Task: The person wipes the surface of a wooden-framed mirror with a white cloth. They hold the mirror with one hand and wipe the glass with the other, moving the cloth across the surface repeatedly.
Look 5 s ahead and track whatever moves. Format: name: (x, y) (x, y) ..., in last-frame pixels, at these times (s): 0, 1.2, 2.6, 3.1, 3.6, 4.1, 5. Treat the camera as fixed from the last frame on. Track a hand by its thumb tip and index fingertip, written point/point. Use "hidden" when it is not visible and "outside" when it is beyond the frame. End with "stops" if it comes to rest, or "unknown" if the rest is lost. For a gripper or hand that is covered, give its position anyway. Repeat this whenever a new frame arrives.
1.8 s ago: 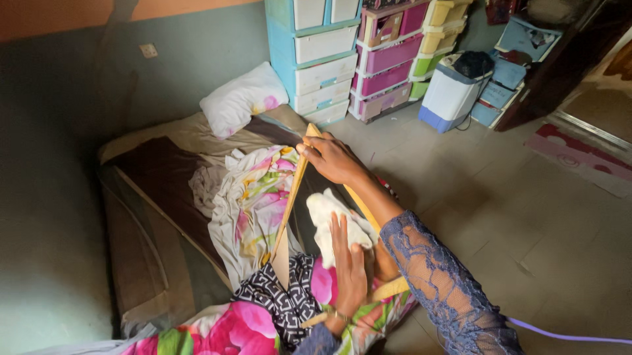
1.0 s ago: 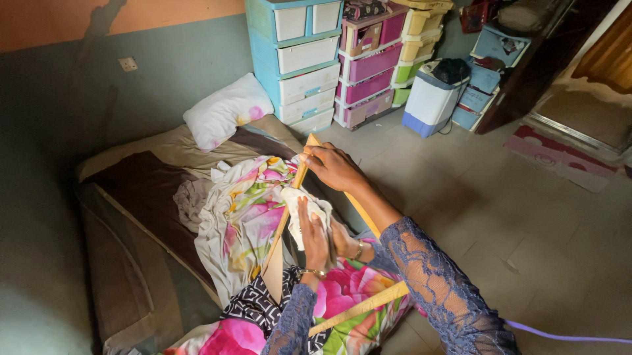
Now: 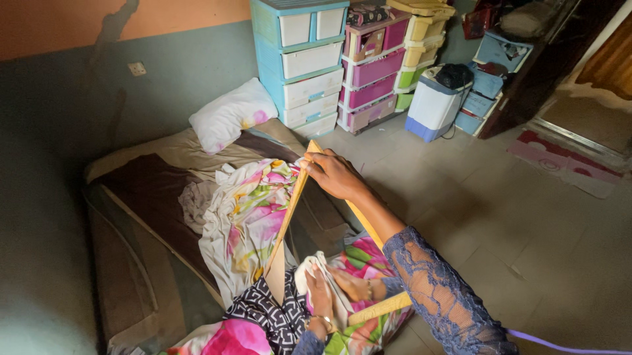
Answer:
white cloth: (316, 278) (313, 239) (348, 296) (355, 311) (341, 312) (328, 308) (332, 242)
left hand: (314, 265)/(310, 262) (327, 240)/(313, 226) (349, 288)/(348, 280) (362, 320)/(357, 312) (343, 323)/(342, 316) (331, 302)/(327, 293) (354, 255)/(338, 229)

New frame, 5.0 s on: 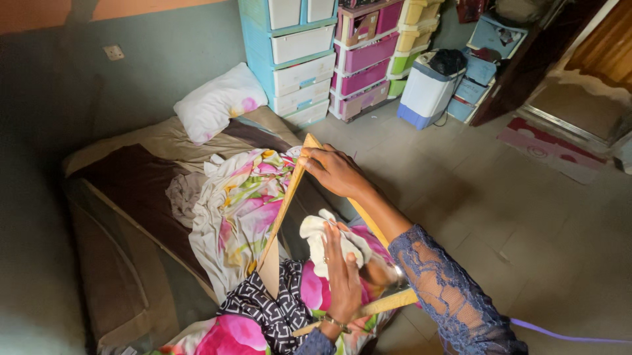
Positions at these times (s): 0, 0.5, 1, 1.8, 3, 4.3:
white cloth: (327, 241) (312, 221) (298, 235) (303, 202) (297, 213) (327, 219)
left hand: (351, 254)/(333, 227) (327, 226)/(313, 207) (300, 222)/(291, 212) (328, 205)/(309, 185) (309, 221)/(294, 203) (366, 235)/(337, 208)

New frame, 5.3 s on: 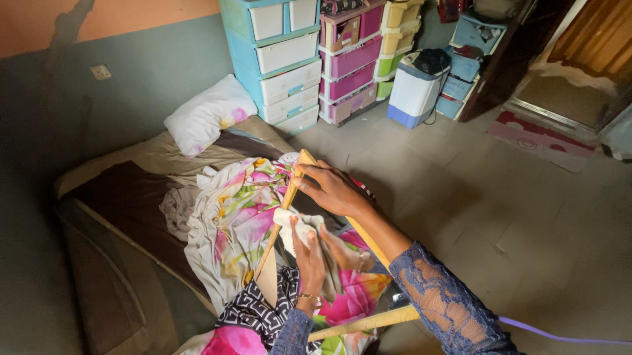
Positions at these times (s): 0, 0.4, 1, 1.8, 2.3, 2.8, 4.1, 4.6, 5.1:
white cloth: (291, 228) (289, 247) (284, 257) (298, 236) (291, 236) (283, 241) (299, 240) (317, 246) (302, 252)
left hand: (310, 232)/(293, 218) (292, 236)/(283, 230) (278, 256)/(271, 247) (313, 248)/(299, 228) (296, 240)/(284, 226) (287, 243)/(278, 233) (307, 240)/(296, 226) (340, 261)/(322, 237) (314, 262)/(300, 244)

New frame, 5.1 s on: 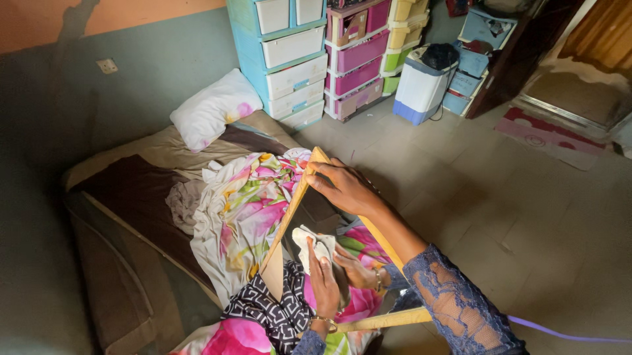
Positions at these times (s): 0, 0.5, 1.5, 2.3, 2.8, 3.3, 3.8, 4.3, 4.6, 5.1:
white cloth: (311, 248) (302, 260) (319, 282) (323, 264) (320, 261) (309, 271) (322, 288) (325, 296) (324, 305) (324, 312)
left hand: (323, 258)/(309, 240) (307, 265)/(295, 253) (321, 281)/(321, 274) (340, 273)/(323, 258) (337, 274)/(317, 254) (319, 273)/(304, 263) (328, 292)/(327, 285) (331, 299)/(327, 287) (331, 304)/(327, 292) (335, 305)/(333, 298)

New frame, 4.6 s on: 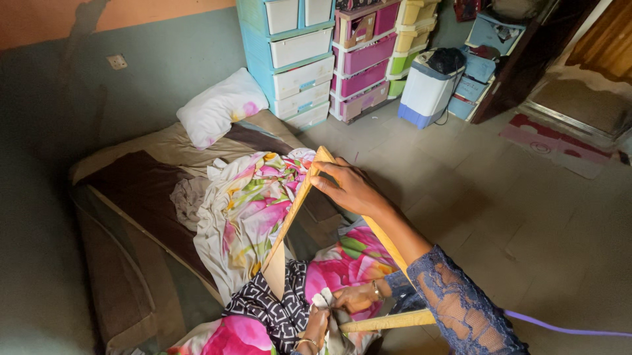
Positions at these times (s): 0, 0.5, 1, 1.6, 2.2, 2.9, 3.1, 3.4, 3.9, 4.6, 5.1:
white cloth: (324, 304) (324, 311) (331, 312) (344, 321) (368, 315) (397, 313) (403, 314) (408, 318) (406, 319) (417, 324) (425, 322)
left hand: (331, 303)/(328, 291) (335, 304)/(333, 297) (337, 310)/(336, 306) (344, 315)/(342, 310) (370, 314)/(365, 300) (397, 318)/(396, 292) (403, 319)/(402, 289) (405, 319)/(404, 290) (399, 319)/(399, 280) (408, 336)/(413, 303) (417, 328)/(419, 300)

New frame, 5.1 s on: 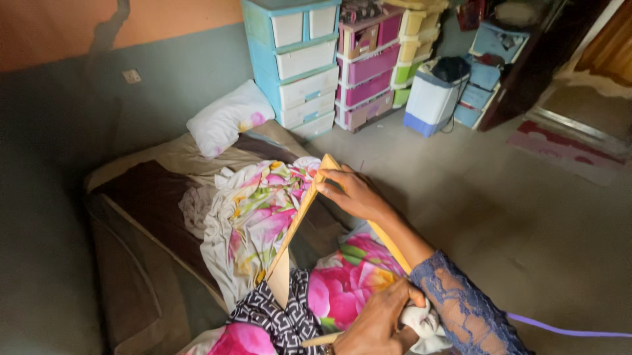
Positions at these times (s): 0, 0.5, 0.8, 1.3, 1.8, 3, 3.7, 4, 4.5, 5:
wooden-framed mirror: (344, 261) (344, 260) (339, 259) (338, 259) (337, 256) (331, 261) (328, 286) (317, 287) (286, 263) (292, 256)
white cloth: (423, 323) (346, 271) (354, 257) (332, 225) (327, 221) (318, 245) (302, 230) (283, 217) (296, 285) (304, 251)
left hand: (415, 329)/(417, 301) (350, 270)/(339, 253) (389, 287)/(372, 255) (346, 235)/(328, 215) (351, 227)/(332, 204) (332, 258)/(315, 237) (317, 249)/(301, 227) (301, 243)/(288, 225) (346, 306)/(297, 265) (344, 285)/(303, 238)
right hand: (320, 187)/(321, 172) (315, 187)/(317, 173) (309, 184)/(312, 171) (322, 167)/(316, 153) (319, 168)/(323, 149) (309, 175)/(300, 152) (352, 235)/(340, 251) (304, 254)/(294, 245) (261, 196)/(257, 191) (311, 272)/(306, 225)

